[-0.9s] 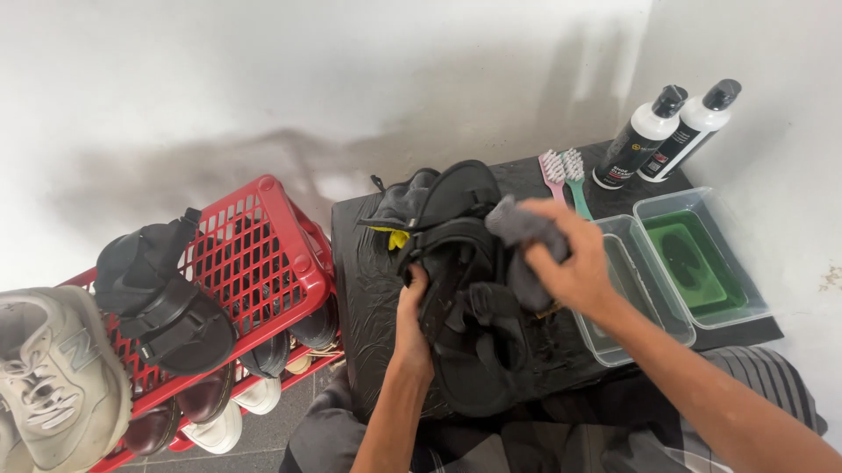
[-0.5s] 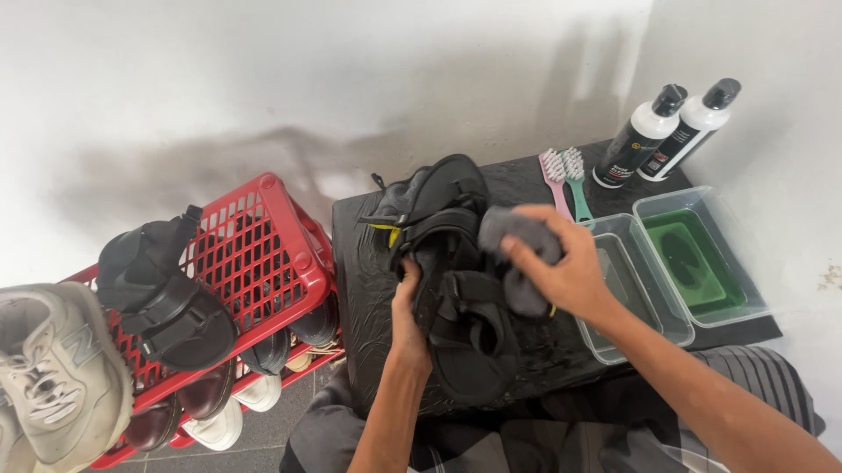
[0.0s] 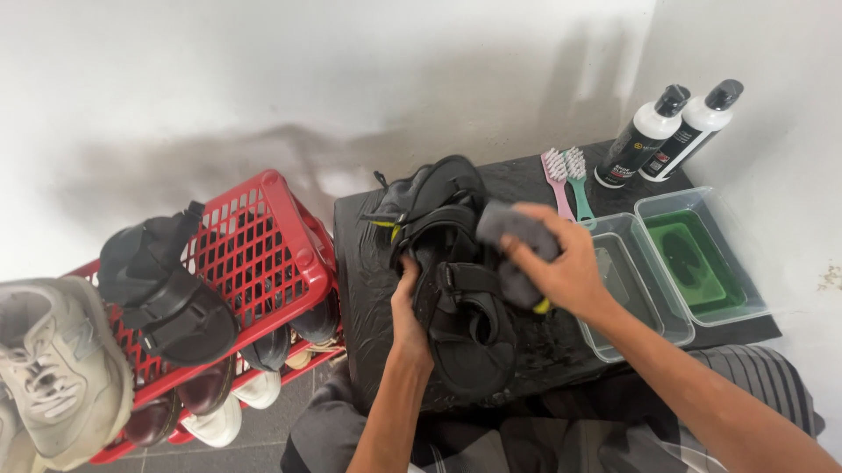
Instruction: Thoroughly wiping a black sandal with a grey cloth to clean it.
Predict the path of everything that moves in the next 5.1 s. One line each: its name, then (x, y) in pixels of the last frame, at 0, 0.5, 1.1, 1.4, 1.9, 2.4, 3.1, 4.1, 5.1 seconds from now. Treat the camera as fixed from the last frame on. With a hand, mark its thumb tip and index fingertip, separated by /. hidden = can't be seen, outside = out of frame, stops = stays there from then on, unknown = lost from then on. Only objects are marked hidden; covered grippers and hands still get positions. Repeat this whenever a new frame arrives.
black strapped sandal: (458, 279) (459, 284) (448, 278) (425, 262) (489, 276) (496, 275) (499, 284) (504, 288) (505, 297)
grey wiping cloth: (521, 250) (516, 243) (534, 298) (518, 287) (551, 190) (510, 154) (494, 163) (486, 154) (478, 206)
left hand: (414, 241)/(437, 247) (413, 248)/(445, 251) (396, 257)/(436, 255) (385, 244)/(427, 239) (468, 264)/(473, 255) (474, 297)/(476, 264) (486, 321)/(490, 270) (494, 323)/(492, 273) (474, 332)/(484, 284)
right hand: (506, 246)/(509, 219) (501, 233)/(506, 207) (510, 295)/(495, 278) (487, 282)/(479, 262) (544, 177)/(550, 161) (490, 168)/(496, 129) (512, 159)/(477, 183) (499, 164)/(461, 171) (479, 219)/(463, 213)

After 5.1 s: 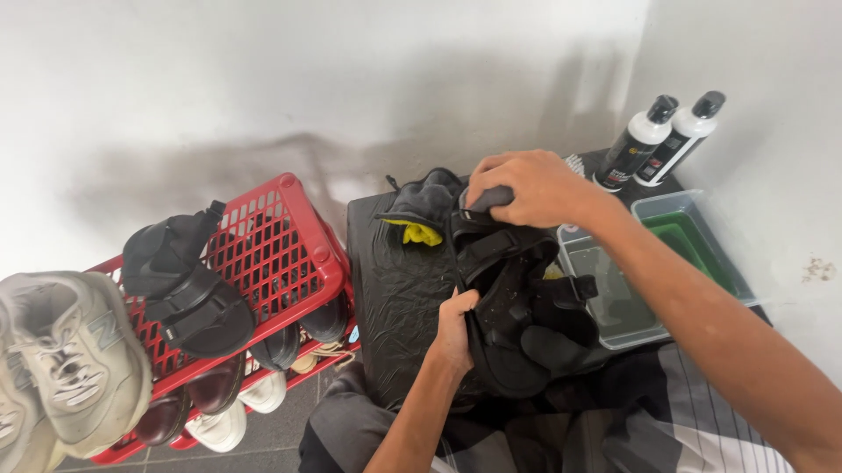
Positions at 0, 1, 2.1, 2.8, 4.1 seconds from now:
black strapped sandal: (510, 289) (531, 294) (529, 299) (530, 299) (516, 290)
grey wiping cloth: (489, 198) (533, 200) (523, 187) (532, 186) (539, 182)
left hand: (481, 321)/(490, 278) (497, 317)/(488, 301) (499, 324)/(477, 311) (501, 326)/(480, 310) (493, 328)/(480, 305)
right hand: (490, 211)/(475, 205) (567, 211)/(530, 220) (538, 194)/(516, 186) (548, 194)/(527, 197) (537, 187)/(538, 154)

